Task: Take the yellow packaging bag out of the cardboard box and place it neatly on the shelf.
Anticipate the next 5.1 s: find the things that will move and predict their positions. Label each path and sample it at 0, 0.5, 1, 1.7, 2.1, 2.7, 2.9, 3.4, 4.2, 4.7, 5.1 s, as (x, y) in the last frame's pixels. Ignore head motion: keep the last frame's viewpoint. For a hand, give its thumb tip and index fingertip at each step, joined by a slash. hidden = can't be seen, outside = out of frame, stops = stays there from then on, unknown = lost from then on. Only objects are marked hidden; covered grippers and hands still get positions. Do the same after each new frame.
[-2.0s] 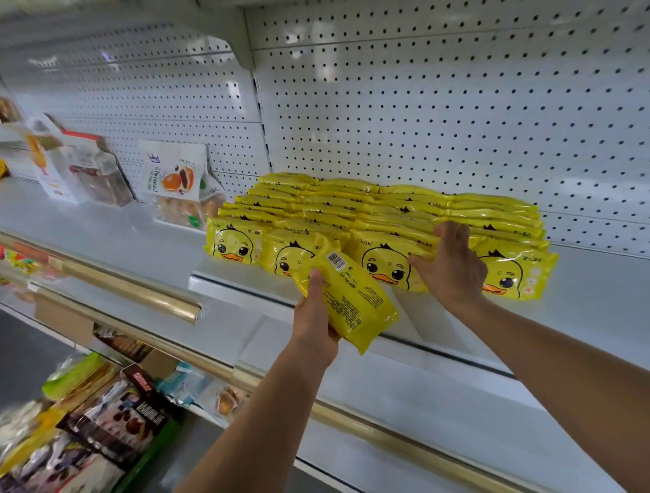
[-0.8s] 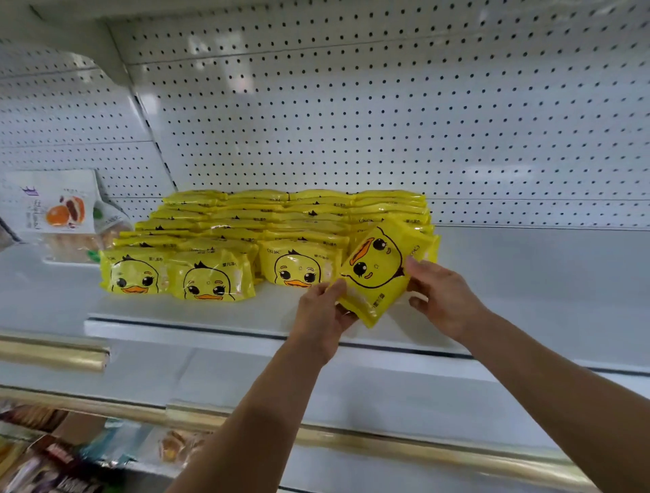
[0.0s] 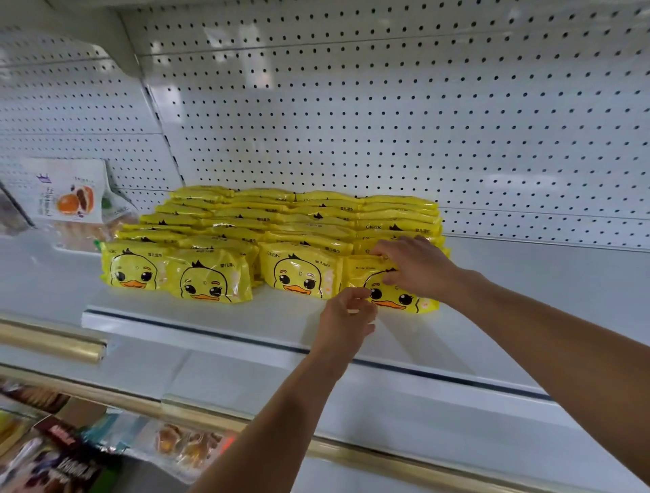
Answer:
left hand: (372, 304)/(372, 294) (376, 297)/(374, 287) (402, 363)/(407, 356) outside outside outside outside outside outside outside outside
right hand: (379, 274)/(370, 246) (397, 273)/(396, 248) (470, 365)/(462, 350) outside outside outside outside outside outside outside outside

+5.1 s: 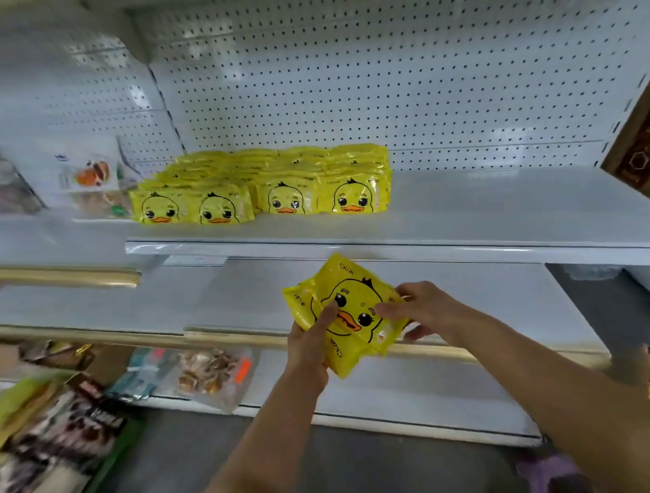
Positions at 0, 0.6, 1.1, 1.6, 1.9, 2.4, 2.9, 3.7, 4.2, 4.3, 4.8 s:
yellow duck wipes pack: (357, 303) (295, 210) (283, 205) stops
yellow duck wipes pack: (327, 323) (254, 264) (257, 246) (277, 245) (310, 243) (351, 204) stops
left hand: (342, 307)/(332, 304) (247, 247)/(248, 259) (235, 230)/(248, 239) (264, 221)/(276, 231) (311, 232)/(312, 232) (321, 195)/(313, 205) (324, 194)/(313, 191) (395, 257)/(397, 260) (586, 367)/(589, 373) (643, 400)/(643, 405) outside
right hand: (374, 307)/(382, 309) (305, 216)/(321, 210) (288, 194)/(300, 186) (260, 190)/(271, 195) (304, 201)/(315, 206) (380, 186)/(379, 192) (383, 196)/(378, 191) (438, 269)/(430, 268) (626, 391)/(613, 389) outside outside

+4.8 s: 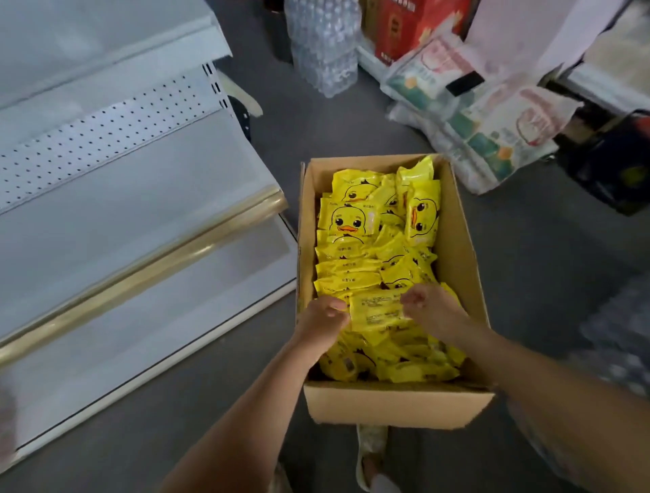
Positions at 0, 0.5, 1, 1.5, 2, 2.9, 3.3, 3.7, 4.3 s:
yellow duck wipes pack: (380, 308) (380, 308) (379, 302) (363, 265) (179, 281) outside outside outside outside
yellow duck wipes pack: (340, 361) (340, 361) (365, 345) (296, 294) (69, 297) outside outside outside outside
left hand: (348, 314)/(350, 308) (319, 357)/(344, 325) (349, 345)/(354, 328) (302, 289)/(305, 284) (126, 276)/(145, 263) outside outside outside outside
right hand: (406, 307)/(400, 307) (405, 332)/(376, 295) (402, 298)/(389, 296) (379, 255)/(373, 246) (163, 231)/(171, 264) outside outside outside outside

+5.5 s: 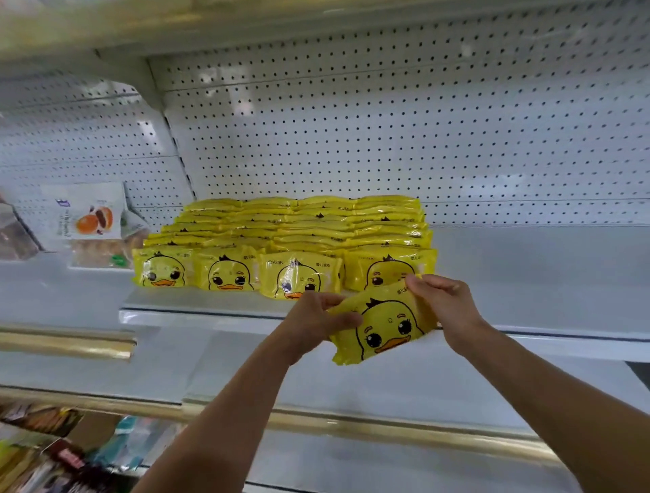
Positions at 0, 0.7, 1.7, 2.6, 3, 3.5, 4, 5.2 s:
yellow duck wipes pack: (384, 320) (392, 289) stops
yellow duck wipes pack: hidden hidden hidden hidden hidden outside outside (586, 355)
left hand: (362, 320)/(363, 308) (372, 269)/(370, 253) (579, 383)/(577, 386) outside outside outside outside (580, 327)/(565, 323)
right hand: (405, 277)/(406, 293) (430, 268)/(425, 268) outside/(628, 390) outside outside outside outside outside

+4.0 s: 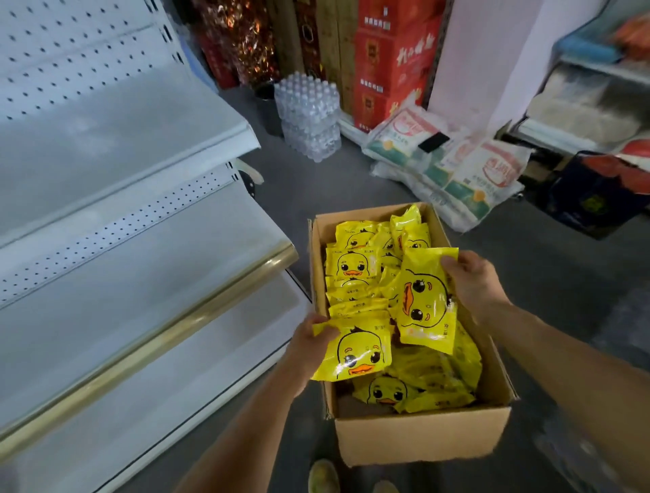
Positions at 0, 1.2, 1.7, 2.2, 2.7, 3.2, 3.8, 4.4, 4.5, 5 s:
yellow duck wipes pack: (427, 300) outside outside outside outside outside outside stops
yellow duck wipes pack: (353, 348) outside outside outside outside outside outside outside outside outside
left hand: (344, 327)/(338, 323) outside outside outside outside outside outside outside outside outside
right hand: (442, 255)/(439, 260) outside outside outside outside outside outside (15, 85)/(8, 76) (18, 86)/(16, 80) (1, 77)/(37, 76)

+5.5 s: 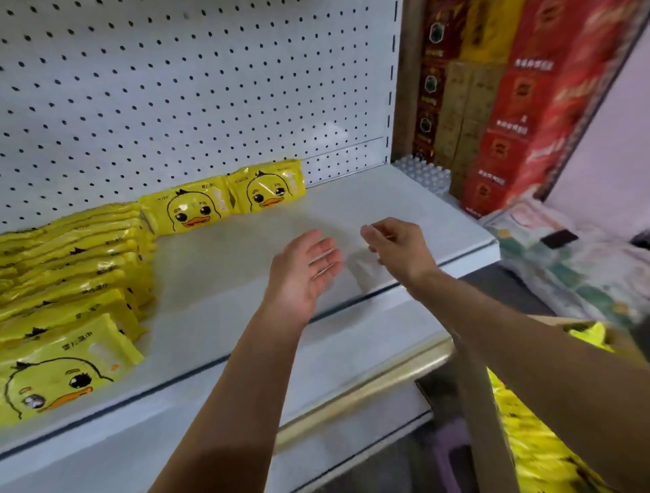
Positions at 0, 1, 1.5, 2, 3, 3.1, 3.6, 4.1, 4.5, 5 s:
yellow duck wipes pack: hidden (609, 457) (609, 457) (616, 456) (550, 377) (525, 376) (349, 333) (243, 313) (220, 285) (235, 210)
yellow duck wipes pack: hidden hidden (539, 430) (542, 426) (495, 387) (480, 399) (330, 371) (250, 361) (235, 335) (198, 272)
left hand: (316, 236)/(326, 237) (547, 413)/(544, 415) (518, 438)/(513, 418) (536, 427)/(531, 419) (505, 364)/(504, 362) (500, 359)/(485, 355) (340, 335)/(318, 316) (221, 313)/(212, 309) (209, 288)/(189, 288) (184, 251)/(167, 264)
right hand: (362, 227)/(364, 238) (624, 444)/(621, 447) (616, 460)/(591, 422) (608, 439)/(618, 444) (533, 323)/(538, 328) (496, 321)/(501, 325) (367, 260)/(376, 286) (293, 286)/(287, 302) (249, 273)/(259, 278) (262, 208)/(268, 203)

